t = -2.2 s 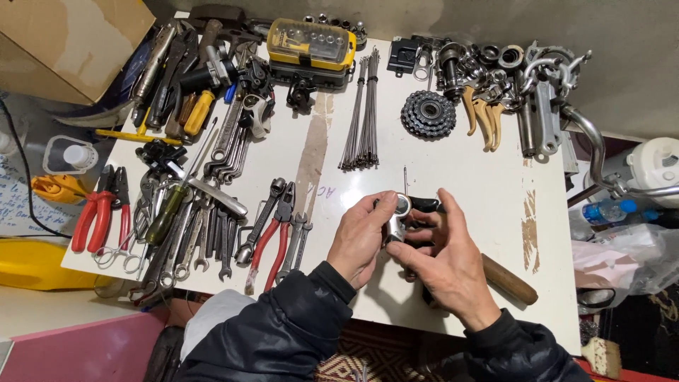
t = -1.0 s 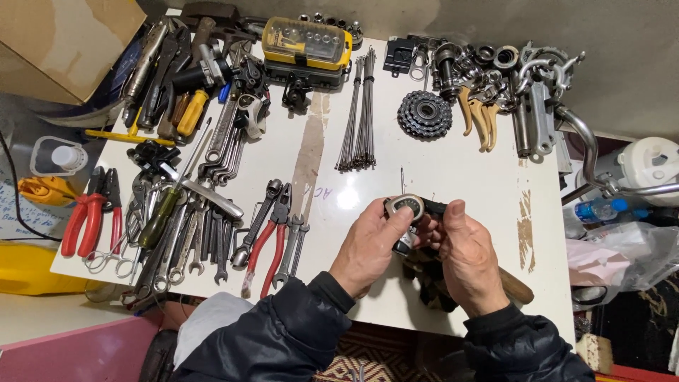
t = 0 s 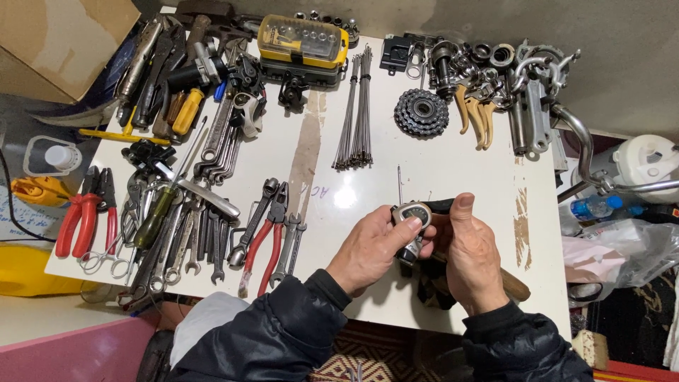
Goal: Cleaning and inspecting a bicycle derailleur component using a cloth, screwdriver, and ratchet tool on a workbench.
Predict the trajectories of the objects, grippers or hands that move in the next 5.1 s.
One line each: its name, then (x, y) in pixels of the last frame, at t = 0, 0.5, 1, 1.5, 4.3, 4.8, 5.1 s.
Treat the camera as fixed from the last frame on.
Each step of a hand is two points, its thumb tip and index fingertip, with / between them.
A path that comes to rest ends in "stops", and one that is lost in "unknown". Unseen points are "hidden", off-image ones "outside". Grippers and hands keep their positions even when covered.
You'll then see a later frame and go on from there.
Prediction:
silver and black gear shifter: (413, 225) (406, 217) (396, 214) (403, 212) (504, 46) (504, 48) (515, 68)
left hand: (414, 217)/(413, 222) (392, 197)/(405, 196) (383, 197)/(399, 203) (384, 192)/(391, 188) unknown
right hand: (469, 191)/(423, 222) (447, 203)/(436, 195) (424, 227)/(424, 214) (386, 249)/(428, 188) (500, 62)/(512, 58) (496, 69)/(515, 64) (537, 82)/(548, 78)

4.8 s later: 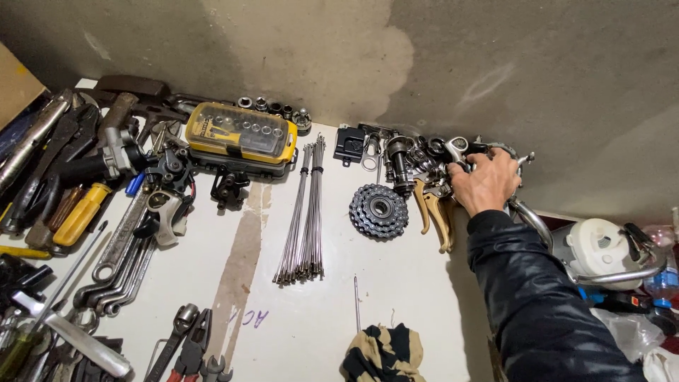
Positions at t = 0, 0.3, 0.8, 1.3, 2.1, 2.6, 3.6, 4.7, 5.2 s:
silver and black gear shifter: (459, 152) (474, 184) stops
silver and black gear shifter: (163, 212) (163, 212) (163, 212) (163, 212) (147, 231) (159, 220) (160, 221) (149, 236) (165, 256)
black and tan cloth: (384, 357) (384, 357) (427, 369) outside (389, 377) (498, 351) (357, 334) (438, 343) outside
red and black screwdriver: (358, 313) (358, 313) (358, 313) (358, 313) (358, 313) (358, 313) (379, 337) outside outside
right hand: (452, 166)/(470, 161) (497, 193)/(507, 187) outside outside outside outside/(527, 364) (377, 378)/(365, 354) (446, 351)/(450, 322) outside/(506, 358)

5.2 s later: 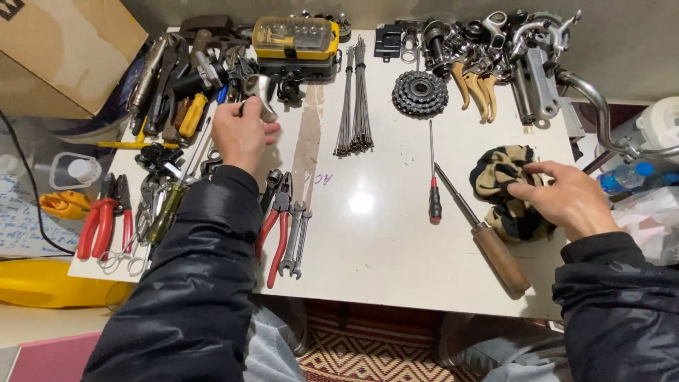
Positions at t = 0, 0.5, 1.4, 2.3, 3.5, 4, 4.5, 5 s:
silver and black gear shifter: (258, 95) (410, 179) (418, 180) (403, 183) (404, 177) (397, 180) (299, 129) (394, 184)
left hand: (256, 102)/(256, 108) (386, 181)/(381, 187) (415, 216)/(405, 163) (399, 178)/(400, 158) (413, 192)/(400, 149) (410, 195)/(393, 157) (306, 132)/(294, 117) (405, 201)/(398, 171)
right hand: (512, 184)/(527, 167) (442, 186)/(425, 159) (433, 187)/(415, 148) (409, 189)/(413, 170) (431, 166)/(426, 205) (428, 175)/(429, 209) (479, 166)/(481, 182) (443, 175)/(431, 204)

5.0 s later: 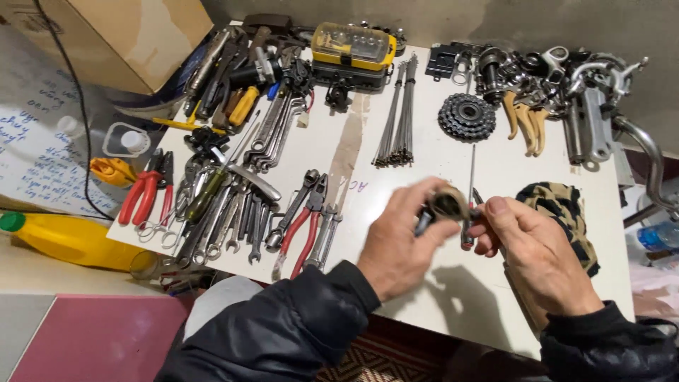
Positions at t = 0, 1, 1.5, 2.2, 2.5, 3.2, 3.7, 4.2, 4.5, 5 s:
silver and black gear shifter: (446, 206) (453, 235) (445, 241) (444, 240) (438, 234) (420, 226) (434, 226) (426, 218) (427, 212) (429, 213)
left hand: (454, 224)/(448, 193) (444, 245)/(468, 226) (444, 253)/(449, 222) (443, 251)/(455, 216) (442, 249)/(444, 214) (432, 238)/(419, 217) (437, 240)/(444, 204) (439, 226)/(423, 205) (437, 223)/(425, 196) (439, 223)/(425, 203)
right hand: (494, 204)/(473, 231) (470, 256)/(465, 276) (456, 256)/(468, 273) (449, 250)/(453, 268) (453, 253)/(455, 270) (445, 246)/(445, 244) (447, 245)/(438, 245) (450, 236)/(450, 231) (455, 220)/(444, 244) (453, 232)/(448, 226)

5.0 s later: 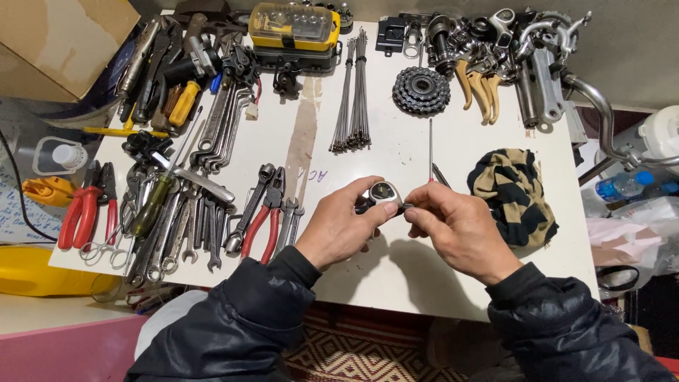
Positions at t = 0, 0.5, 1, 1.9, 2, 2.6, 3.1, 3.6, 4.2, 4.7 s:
silver and black gear shifter: (382, 196) (384, 194) (379, 196) (381, 193) (381, 193) (376, 192) (376, 191) (375, 191) (375, 189) (369, 190)
left hand: (391, 206)/(379, 186) (393, 206)/(382, 174) (389, 204)/(381, 186) (389, 205)/(380, 174) (389, 206)/(382, 175) (384, 204)/(377, 174) (385, 203)/(377, 172) (383, 204)/(376, 172) (382, 202)/(374, 169) (376, 202)/(369, 168)
right hand: (408, 213)/(402, 207) (408, 200)/(402, 222) (401, 218)/(395, 203) (405, 197)/(396, 220) (405, 201)/(397, 222) (396, 208)/(397, 208) (396, 213)/(395, 196) (397, 212)/(392, 198) (403, 200)/(397, 211) (399, 192)/(390, 213)

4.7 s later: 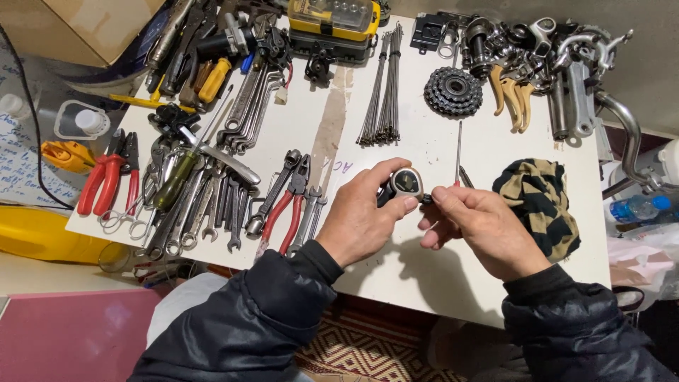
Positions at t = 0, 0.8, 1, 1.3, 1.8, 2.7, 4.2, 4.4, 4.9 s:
silver and black gear shifter: (404, 185) (369, 176) (372, 173) (382, 171) (393, 171) (420, 169) (417, 161) (418, 163) (396, 178)
left hand: (412, 196)/(406, 162) (377, 186)/(371, 156) (377, 185)/(371, 150) (386, 185)/(383, 143) (398, 183)/(396, 142) (433, 183)/(425, 155) (432, 166)/(416, 142) (436, 172)/(420, 141) (409, 192)/(402, 163)
right hand: (434, 189)/(422, 210) (397, 189)/(400, 196) (395, 193)/(399, 201) (412, 182)/(399, 205) (425, 181)/(409, 189) (445, 197)/(440, 185) (454, 169)/(438, 173) (445, 173)/(434, 195) (420, 193)/(417, 204)

